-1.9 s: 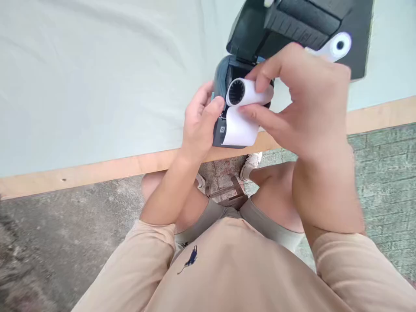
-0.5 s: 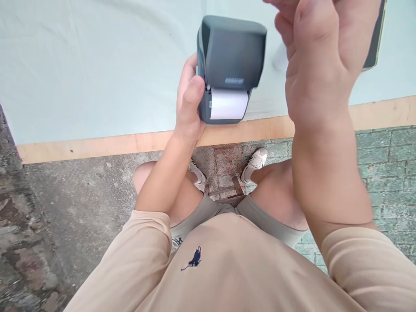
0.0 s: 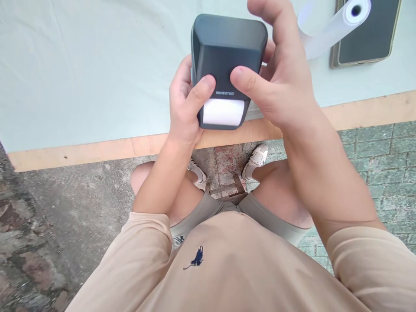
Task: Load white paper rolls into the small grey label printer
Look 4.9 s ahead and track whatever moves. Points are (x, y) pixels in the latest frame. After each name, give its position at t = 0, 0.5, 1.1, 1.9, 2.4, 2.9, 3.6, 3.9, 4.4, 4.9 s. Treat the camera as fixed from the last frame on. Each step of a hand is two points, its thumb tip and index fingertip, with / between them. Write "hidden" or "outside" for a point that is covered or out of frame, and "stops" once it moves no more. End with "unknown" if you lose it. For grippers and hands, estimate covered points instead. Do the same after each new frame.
small grey label printer: (227, 71) (223, 65) (216, 69) (229, 66) (221, 59) (221, 56) (215, 43) (223, 51) (223, 58) (228, 61)
white paper roll with wide black core: (224, 112) (220, 107) (212, 95) (229, 65) (286, 24) (280, 124) stops
white paper roll with narrow core: (343, 23) (343, 23) (343, 23) (343, 23) (343, 23) (343, 23) (247, 59) (238, 49) (227, 60) (228, 63)
left hand: (210, 75)/(212, 53) (184, 56)/(206, 61) (182, 50)/(211, 47) (210, 67)/(219, 59) (196, 62)/(209, 58) (198, 54)/(212, 57) (205, 59)/(213, 55) (210, 64)/(214, 48) (204, 63)/(209, 50) (221, 84)/(208, 38)
right hand: (238, 74)/(247, 3) (239, 83)/outside outside/(248, 23) (255, 59)/(240, 48) (282, 69)/(266, 30) (344, 63)/(373, 11) (267, 73)/(257, 44) (241, 63)/(243, 35) (237, 67)/(236, 64) unknown

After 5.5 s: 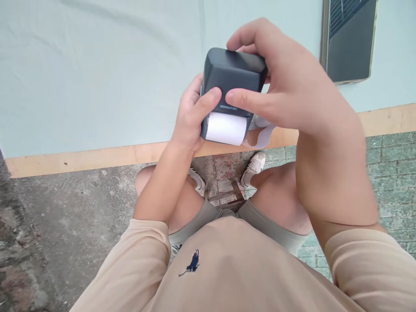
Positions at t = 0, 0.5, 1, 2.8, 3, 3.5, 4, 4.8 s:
small grey label printer: (231, 94) (224, 91) (228, 92) (239, 82) (238, 80) (225, 77) (228, 79) (232, 83)
white paper roll with wide black core: (262, 128) (262, 128) (262, 128) (262, 128) (262, 128) (262, 128) (285, 133) (241, 73)
white paper roll with narrow core: (226, 128) (221, 124) (223, 125) (239, 85) (242, 79) (310, 35) (295, 56) (295, 56)
left hand: (219, 84)/(228, 76) (207, 76)/(225, 75) unknown
right hand: (237, 97)/(231, 53) (228, 95)/(230, 61) (236, 97)/(236, 61) (247, 93)/(237, 86) (250, 90)/(235, 72) (299, 63)/(297, 35) (279, 135)/(284, 121) (236, 89)/(236, 65)

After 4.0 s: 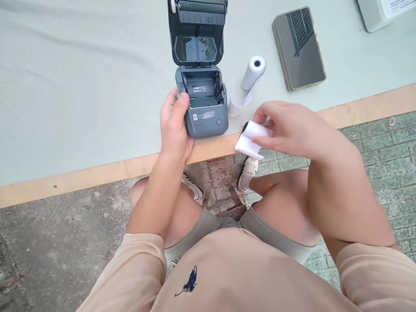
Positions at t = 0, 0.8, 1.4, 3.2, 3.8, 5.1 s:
white paper roll with wide black core: (257, 133) (208, 89) (206, 92) (209, 94) (207, 83) (289, 33)
left hand: (179, 92)/(192, 96) (188, 99)/(193, 90) (209, 125)/(194, 88) (191, 99)/(191, 86) (188, 95)/(190, 85) (188, 99)/(192, 89)
right hand: (258, 136)/(260, 124) (211, 101)/(207, 82) unknown

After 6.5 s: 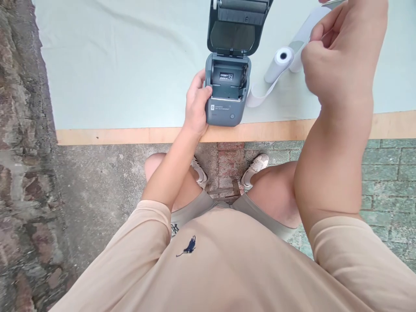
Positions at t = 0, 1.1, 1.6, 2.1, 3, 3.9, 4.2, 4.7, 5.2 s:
small grey label printer: (228, 82) (229, 78) (228, 78) (229, 80) (225, 74) (225, 78) (226, 76) (229, 87) (229, 86)
white paper roll with wide black core: (306, 42) (315, 34) stops
white paper roll with narrow core: (278, 65) (278, 65) (278, 65) (281, 63) (239, 76) (228, 87) (227, 97) (226, 116) (227, 115)
left hand: (210, 80)/(216, 68) (212, 84)/(213, 68) (210, 86)/(208, 61) (212, 90)/(209, 70) (212, 81)/(218, 70) (217, 92)/(217, 73) unknown
right hand: (328, 46)/outside (314, 67)/(310, 41) (305, 79)/(301, 61) (283, 79)/(282, 61) (243, 91)/(234, 61) (230, 102)/(235, 97) (263, 49)/(268, 19) (235, 87)/(241, 55) (237, 93)/(240, 46)

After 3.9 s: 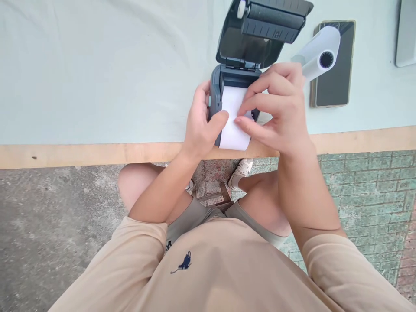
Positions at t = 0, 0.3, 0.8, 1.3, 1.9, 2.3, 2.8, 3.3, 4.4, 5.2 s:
small grey label printer: (237, 95) (242, 96) (241, 106) (239, 104) (234, 93) (239, 97) (239, 105) (238, 97) stops
white paper roll with wide black core: (318, 64) (318, 64) (318, 64) (318, 64) (318, 64) (318, 64) (318, 64) (318, 64) (295, 96) (275, 82)
white paper roll with narrow core: (235, 104) (235, 116) (235, 138) (235, 136) (239, 84) (242, 100) (258, 100) (290, 112) (286, 142) (286, 142)
right hand: (239, 122)/(243, 115) (301, 76)/(301, 39) (253, 109)/(255, 71) (252, 115)/(256, 60) (315, 60)/(273, 98) (265, 96)/(251, 95) (270, 114)/(263, 102) (288, 125)/(290, 105) (289, 113)/(316, 41) (281, 98)/(275, 66)

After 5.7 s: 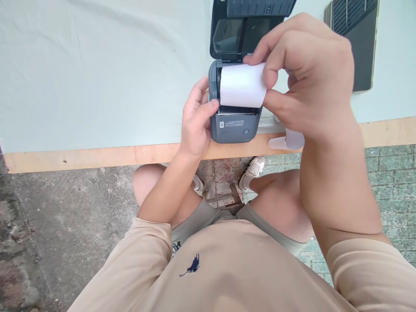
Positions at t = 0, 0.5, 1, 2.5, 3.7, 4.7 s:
small grey label printer: (235, 95) (235, 94) (235, 94) (242, 104) stops
white paper roll with wide black core: (244, 85) (243, 87) (235, 89) (237, 129) stops
left hand: (215, 98)/(220, 77) (216, 98)/(219, 77) (217, 103)/(219, 78) (223, 111)/(228, 77) (245, 136)/(234, 70) (220, 92)/(223, 70)
right hand: (268, 89)/(269, 90) (270, 89)/(268, 93) (242, 108)/(240, 84) (254, 111)/(252, 68) (262, 117)/(248, 77) (256, 132)/(249, 69)

